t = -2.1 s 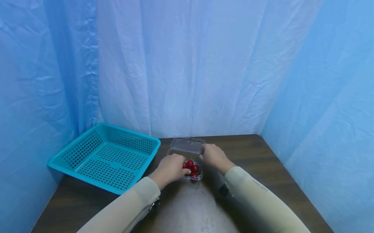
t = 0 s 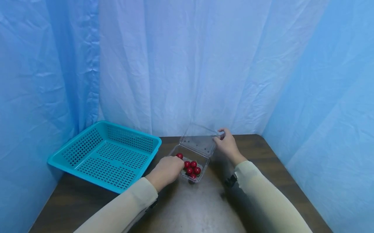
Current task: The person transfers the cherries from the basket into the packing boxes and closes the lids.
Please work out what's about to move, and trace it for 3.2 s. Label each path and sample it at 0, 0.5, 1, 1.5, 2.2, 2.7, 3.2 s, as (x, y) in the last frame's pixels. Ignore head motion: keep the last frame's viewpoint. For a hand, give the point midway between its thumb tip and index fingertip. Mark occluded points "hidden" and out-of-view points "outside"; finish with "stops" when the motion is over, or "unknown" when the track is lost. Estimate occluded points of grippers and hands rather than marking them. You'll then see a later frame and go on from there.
clear plastic clamshell box of cherries: (195, 153) (189, 153) (187, 153) (188, 151) (190, 150) stops
left hand: (177, 177) (179, 173) (181, 171) (182, 168) (181, 156) (173, 151) (172, 151)
right hand: (214, 134) (202, 142) (200, 155) (202, 159) (208, 153) (207, 156) (206, 157)

